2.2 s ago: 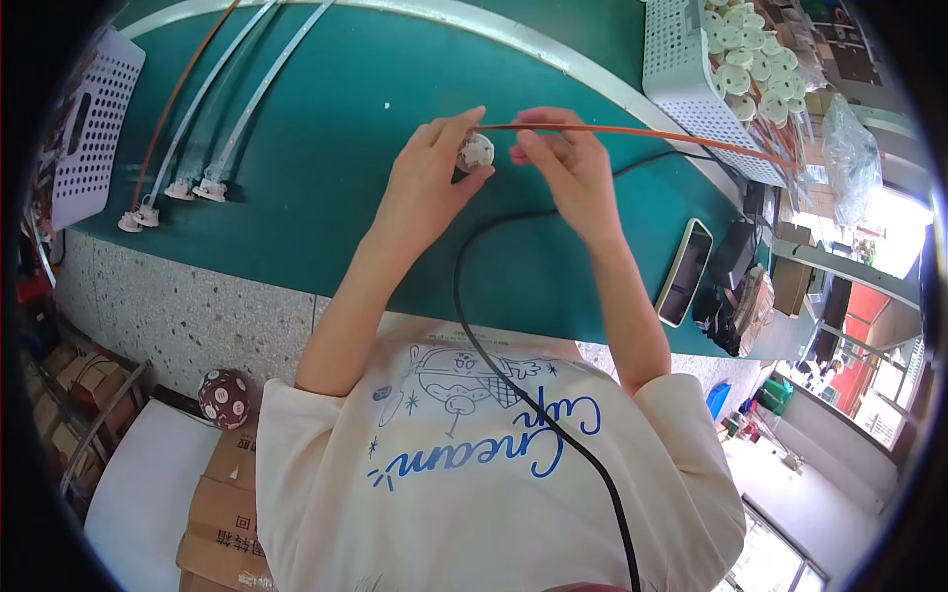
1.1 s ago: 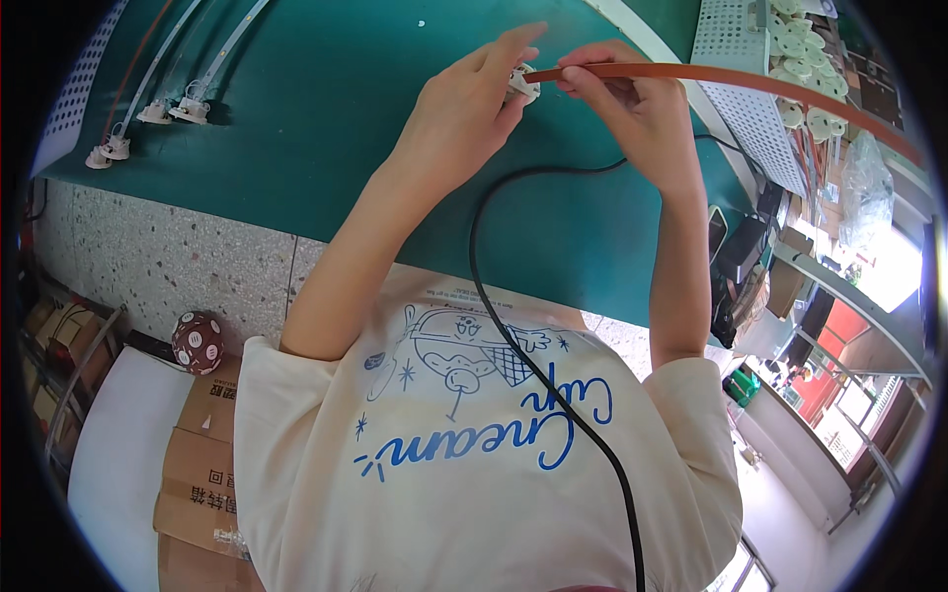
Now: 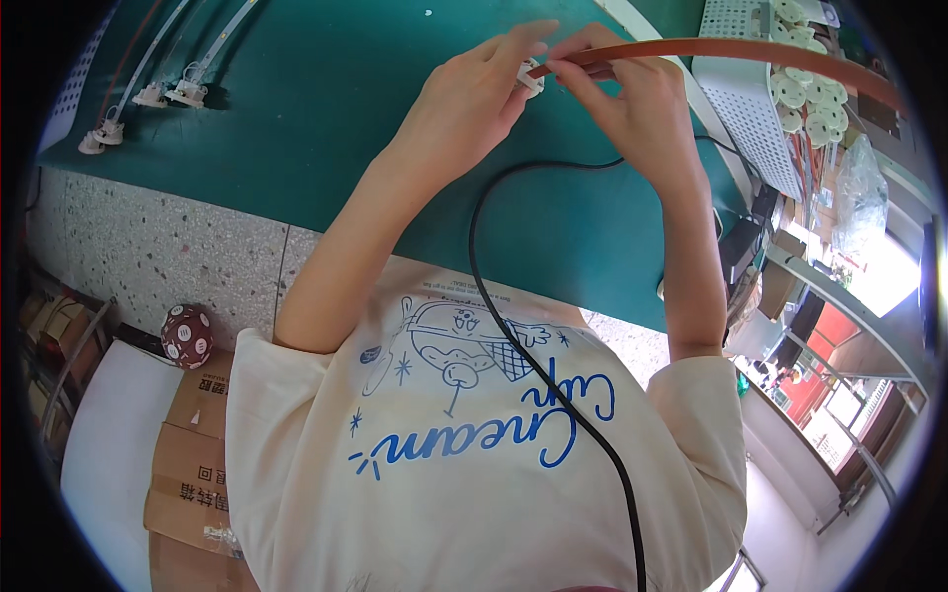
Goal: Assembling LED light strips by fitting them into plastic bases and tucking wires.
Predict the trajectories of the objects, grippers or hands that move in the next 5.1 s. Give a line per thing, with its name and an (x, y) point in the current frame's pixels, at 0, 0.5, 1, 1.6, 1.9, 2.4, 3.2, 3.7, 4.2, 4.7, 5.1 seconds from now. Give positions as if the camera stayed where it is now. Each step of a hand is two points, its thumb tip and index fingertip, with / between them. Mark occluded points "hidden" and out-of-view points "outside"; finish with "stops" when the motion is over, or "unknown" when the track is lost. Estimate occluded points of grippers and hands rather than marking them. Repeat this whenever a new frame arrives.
LED strip with white round base: (726, 47) (779, 95) (781, 76) (771, 71) (728, 15) (711, 47) outside outside outside outside outside
LED strip with white round base: hidden hidden hidden hidden hidden hidden hidden hidden outside hidden (748, 62)
left hand: (527, 83)/(548, 24) (535, 83)/(553, 28) (536, 75)/(552, 23) (538, 82)/(554, 27) (537, 85)/(544, 22) (517, 77)/(507, 36) (239, 74)/(225, 49) (275, 77)/(234, 48) (271, 78)/(232, 55) (323, 58)/(291, 23) (501, 110)/(487, 33)
right hand: (563, 70)/(566, 55) (568, 71)/(571, 61) (574, 69)/(575, 57) (573, 72)/(574, 62) (557, 65)/(557, 55) (554, 65)/(555, 52) outside outside outside unknown

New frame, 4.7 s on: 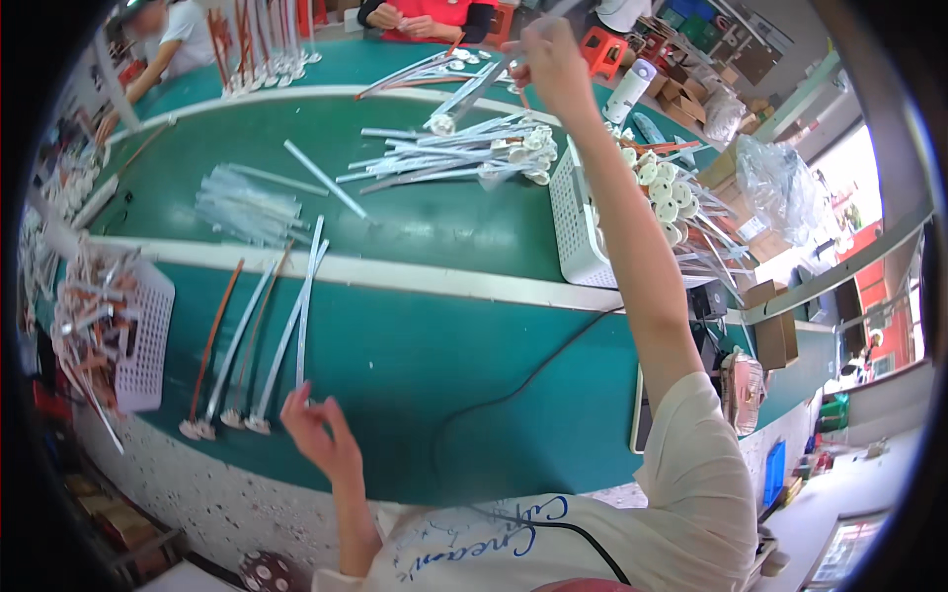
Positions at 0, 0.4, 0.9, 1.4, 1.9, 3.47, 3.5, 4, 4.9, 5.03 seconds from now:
LED strip with white round base: (496, 71) (545, 278) (578, 319) (608, 315) (610, 286) (561, 330) (577, 318) (585, 363) (353, 349) (371, 351)
LED strip with white round base: hidden hidden hidden hidden hidden hidden hidden hidden (562, 138) (590, 160)
left hand: (331, 397)/(307, 380) (438, 401)/(408, 363) (467, 404)/(459, 372) (465, 407)/(463, 379) (467, 402)/(466, 380) (463, 398)/(451, 364) (462, 399)/(449, 364) (459, 427)/(436, 386) (325, 432)/(289, 418) (353, 417)/(322, 402)
right hand: (541, 34)/(545, 34) (515, 312)/(517, 295) (494, 375)/(484, 374) (497, 385)/(497, 373) (486, 385)/(484, 375) (490, 386)/(482, 380) (491, 388)/(483, 382) (488, 416)/(485, 410) (594, 164)/(594, 156) (646, 179)/(640, 169)

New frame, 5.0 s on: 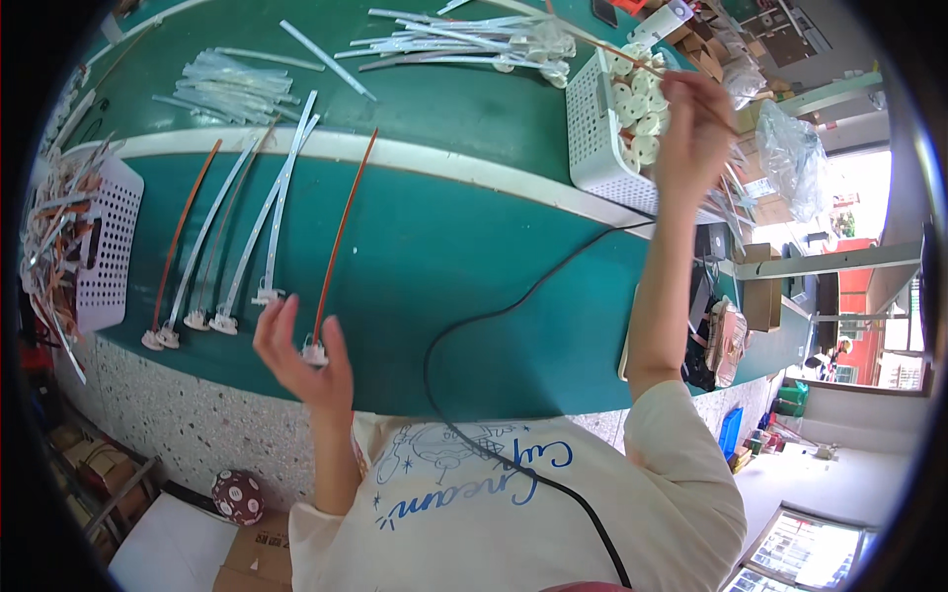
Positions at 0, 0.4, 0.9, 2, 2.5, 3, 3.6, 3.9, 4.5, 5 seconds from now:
LED strip with white round base: (625, 55) (615, 232) (612, 230) (624, 185) (625, 201) (599, 193) (613, 258) (581, 228) (576, 227) (324, 232)
left hand: (324, 317)/(290, 298) (452, 306)/(436, 259) (468, 305)/(460, 267) (456, 290)/(459, 260) (451, 289)/(453, 263) (451, 288)/(453, 259) (439, 288)/(429, 254) (444, 294)/(424, 256) (446, 306)/(419, 272) (299, 354)/(263, 331)
right hand: (683, 87)/(678, 76) (688, 220)/(688, 199) (488, 274)/(485, 265) (487, 269)/(482, 261) (483, 274)/(481, 264) (478, 276)/(473, 265) (484, 280)/(479, 268) (485, 261)/(483, 245) (475, 263)/(475, 252) (377, 297)/(370, 274)

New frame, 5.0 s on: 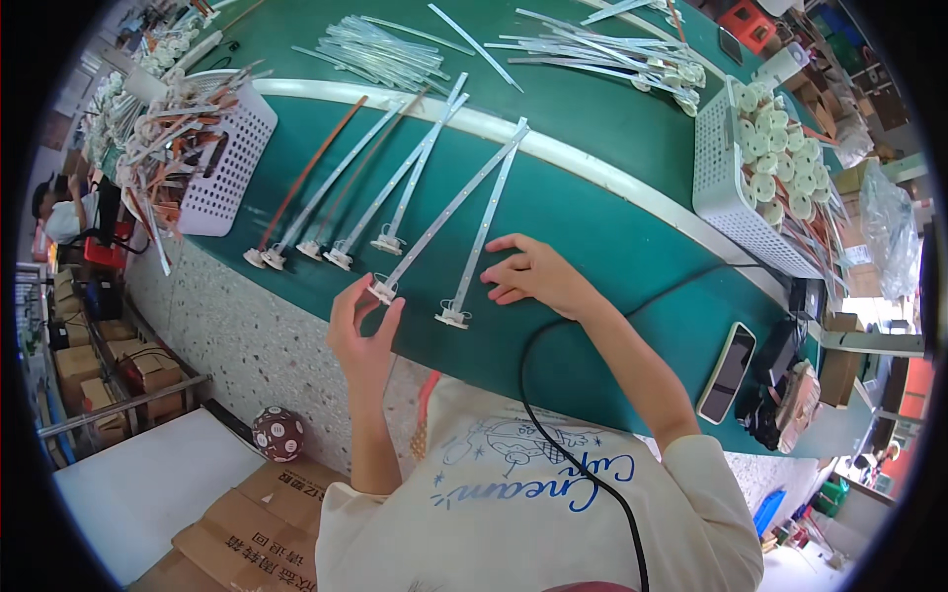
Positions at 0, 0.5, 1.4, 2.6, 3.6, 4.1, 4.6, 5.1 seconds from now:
LED strip with white round base: (489, 215) (423, 189) (405, 216) stops
LED strip with white round base: (452, 206) (433, 175) (411, 231) stops
LED strip with white round base: hidden (589, 65) (590, 77) (710, 256) (695, 184) (692, 200) (675, 180) (691, 198)
left hand: (405, 308)/(376, 277) (363, 256)/(362, 239) (338, 263)/(343, 254) (589, 256)/(587, 218) (584, 244)/(592, 227) unknown
right hand: (497, 272)/(492, 252) (430, 226)/(434, 219) (649, 89)/(647, 83) (629, 230)/(628, 222) (614, 229)/(614, 218) (609, 234)/(610, 222) (604, 231)/(605, 221) (609, 235)/(609, 227)

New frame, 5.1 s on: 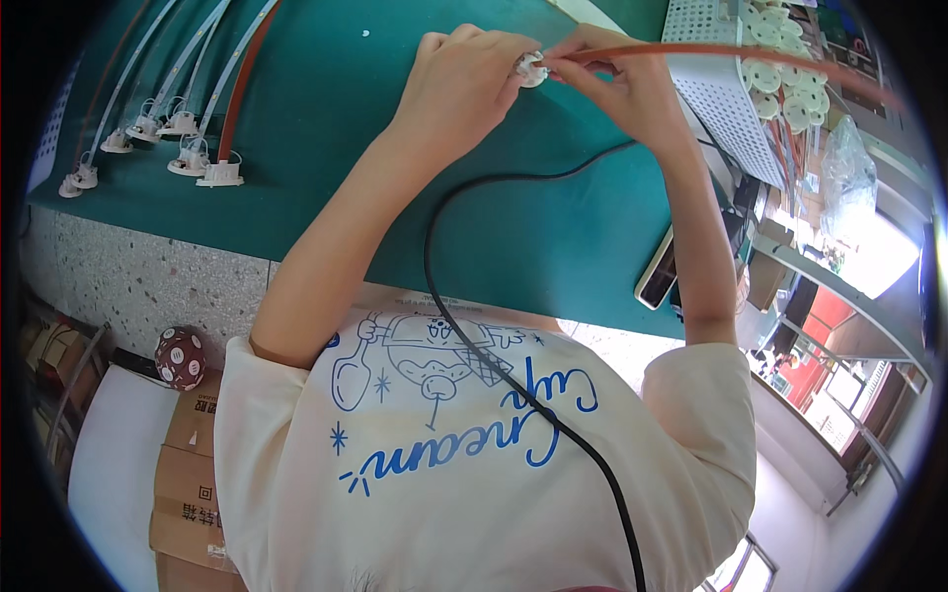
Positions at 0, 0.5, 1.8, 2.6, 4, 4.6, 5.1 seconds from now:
LED strip with white round base: (718, 50) (713, 31) (655, 1) outside stops
LED strip with white round base: hidden hidden hidden outside (768, 245) (789, 282) (780, 300)
left hand: (516, 71)/(529, 56) (518, 73)/(526, 36) (434, 49)/outside (392, 75)/(370, 13) (651, 159)/(633, 63) (673, 194)/(657, 94) (651, 188)/(665, 118)
right hand: (557, 66)/(556, 56) (559, 61)/(554, 47) (514, 4)/outside (687, 14)/(683, 15) (769, 214)/(757, 172) (757, 225)/(781, 207) (742, 218)/(765, 213)

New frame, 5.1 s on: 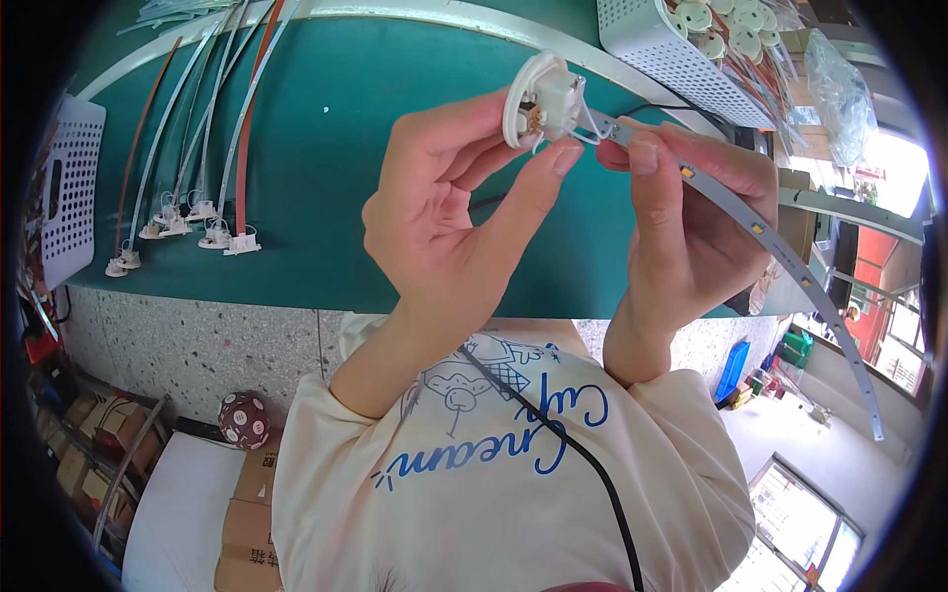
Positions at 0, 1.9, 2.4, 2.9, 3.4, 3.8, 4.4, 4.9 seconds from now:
LED strip with white round base: (758, 229) (202, 111) stops
LED strip with white round base: hidden outside outside (741, 99) (755, 146) (766, 190) (752, 205) (765, 192)
left hand: (549, 160)/(513, 94) (166, 239)/(142, 228) (421, 72)/(386, 13) (520, 103)/outside (554, 152)/(468, 44) (539, 128)/(508, 82) (518, 139)/(502, 109) (555, 160)/(541, 79)
right hand: (646, 151)/(677, 137) outside outside (621, 70)/(640, 38) (633, 109)/(666, 81) (651, 134)/(702, 119) (643, 164)/(674, 132) (695, 164)/(701, 120)

